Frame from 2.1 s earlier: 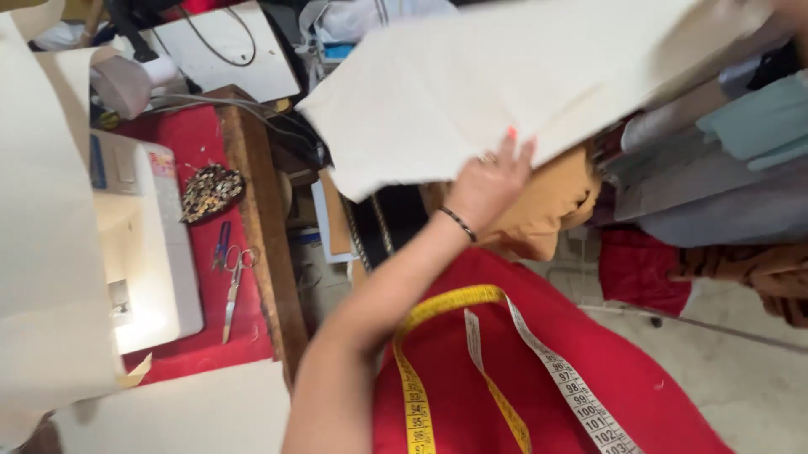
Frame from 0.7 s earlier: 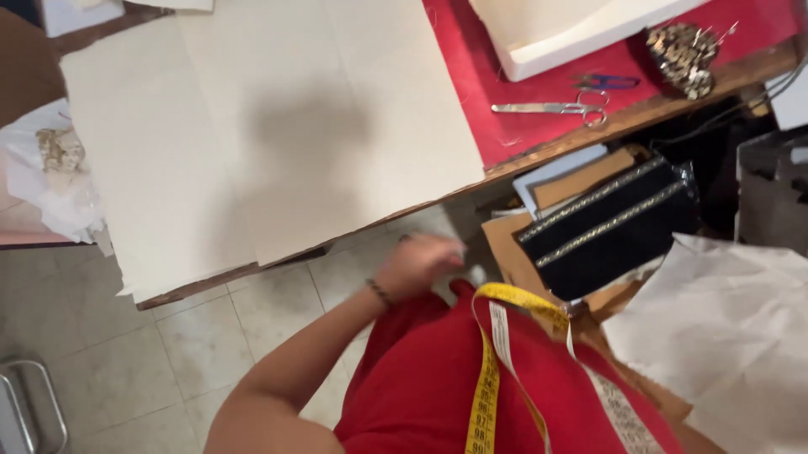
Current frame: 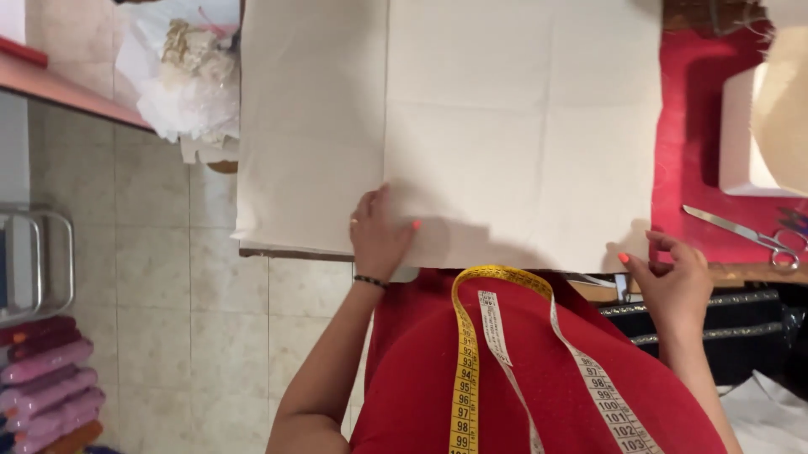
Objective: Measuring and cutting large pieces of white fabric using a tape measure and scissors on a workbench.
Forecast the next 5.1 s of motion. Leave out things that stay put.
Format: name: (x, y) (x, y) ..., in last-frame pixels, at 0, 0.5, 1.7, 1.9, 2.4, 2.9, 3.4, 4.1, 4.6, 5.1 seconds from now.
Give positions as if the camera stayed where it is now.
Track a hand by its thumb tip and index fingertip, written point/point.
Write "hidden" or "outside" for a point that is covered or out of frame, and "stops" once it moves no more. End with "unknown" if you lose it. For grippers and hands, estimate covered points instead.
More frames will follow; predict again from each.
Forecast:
folded rectangular white fabric: (518, 113) (545, 112) (512, 127) (509, 129) (480, 163) (459, 173) (458, 178) (465, 182) stops
silver scissors: (751, 236) (751, 236) (720, 250) (716, 290) (442, 324) (399, 327) (405, 320) (396, 303) (393, 302) (391, 294)
left hand: (419, 227)/(391, 189) (452, 211)/(472, 176) (393, 243)/(396, 234) (410, 223)/(418, 217) (395, 239)/(411, 238) (385, 248)/(396, 246) (385, 248)/(394, 249) (387, 245)/(398, 252) (369, 267)/(364, 251) (400, 273)/(387, 286)
right hand: (626, 258)/(650, 239) (627, 237)/(636, 221) (727, 280)/(749, 279) (689, 316)/(689, 319) (430, 384)/(435, 351) (373, 369)/(412, 356) (380, 360)/(419, 352) (374, 337)/(415, 335) (362, 340)/(403, 341) (357, 349)/(408, 348)

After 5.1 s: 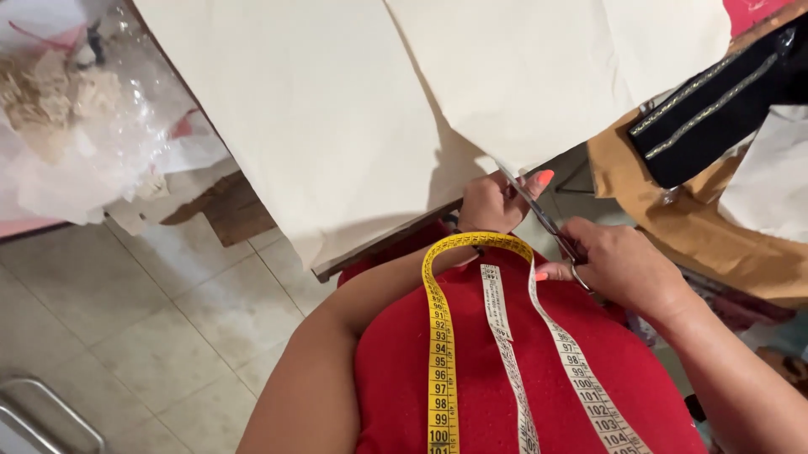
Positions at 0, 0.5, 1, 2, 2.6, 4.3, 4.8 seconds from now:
folded rectangular white fabric: (518, 57) (507, 63) (518, 65) (521, 62) (520, 62) (512, 47) (502, 49)
silver scissors: (537, 209) (530, 207) (560, 236) (568, 230) (567, 232) hidden (611, 231)
left hand: (542, 181)/(517, 206) (525, 157)/(510, 201) (540, 168)/(518, 212) (544, 162)/(519, 196) (543, 163)/(515, 197) (534, 156)/(497, 182) (527, 158)/(494, 181)
right hand: (536, 281)/(573, 251) (537, 277)/(574, 246) (557, 300)/(593, 271) (559, 299)/(600, 280) (557, 298)/(598, 278) unknown

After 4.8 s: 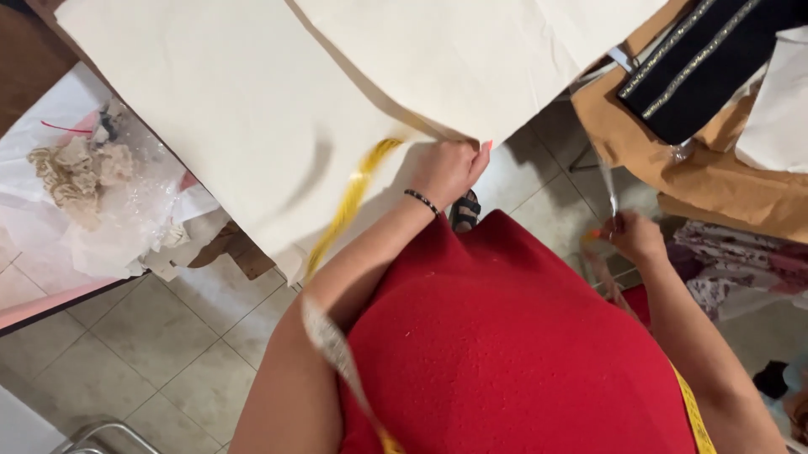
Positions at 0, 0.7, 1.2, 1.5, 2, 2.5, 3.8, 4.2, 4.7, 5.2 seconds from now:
folded rectangular white fabric: (442, 48) (448, 58) (447, 59) (451, 60) (450, 64) (446, 68) (453, 30) (455, 29) (452, 8) outside
silver scissors: (614, 204) (529, 219) (526, 210) (522, 212) (516, 214) (494, 205) (485, 188) (476, 175) (458, 158) (439, 145)
left hand: (490, 145)/(464, 173) (479, 165)/(465, 157) (467, 149)/(466, 146) (474, 163)/(447, 158) (467, 172)/(447, 165) (454, 174)/(457, 157) (489, 185)/(481, 178) (492, 182)/(483, 177) (495, 187)/(487, 176) (499, 189)/(494, 192)
right hand: (606, 231)/(614, 231) (528, 277)/(558, 245) (520, 268)/(558, 242) (516, 270)/(553, 240) (514, 271)/(555, 242) (490, 256)/(527, 238) (475, 241)/(520, 229) (469, 228)/(515, 209) (452, 212)/(495, 189) (439, 190)/(477, 174)

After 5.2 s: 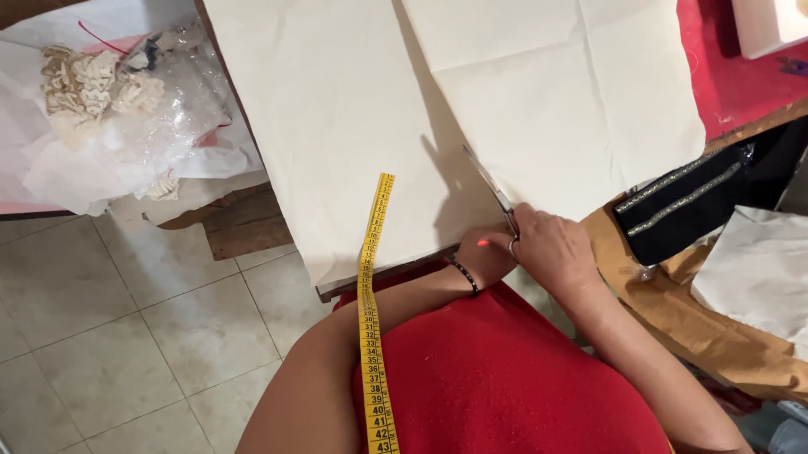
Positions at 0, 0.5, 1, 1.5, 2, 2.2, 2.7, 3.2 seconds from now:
folded rectangular white fabric: (537, 69) (537, 56) (527, 58) (528, 73) (517, 84) (520, 83) (523, 80) (531, 83)
silver scissors: (501, 198) (487, 175) (468, 159) (447, 145) (423, 129) (416, 123) (390, 102) (365, 89)
left hand: (517, 252)/(509, 252) (523, 246)/(507, 257) (526, 249)/(507, 261) (522, 258)/(517, 262) (519, 264)/(516, 275) (522, 266)/(516, 278) (530, 265)/(518, 277) (542, 264)/(530, 272)
right hand: (489, 239)/(525, 235) (493, 220)/(512, 217) (453, 204)/(496, 201) (435, 193)/(481, 180) (413, 181)/(458, 161) (408, 168)/(451, 150) (386, 150)/(427, 133) (364, 135)/(406, 119)

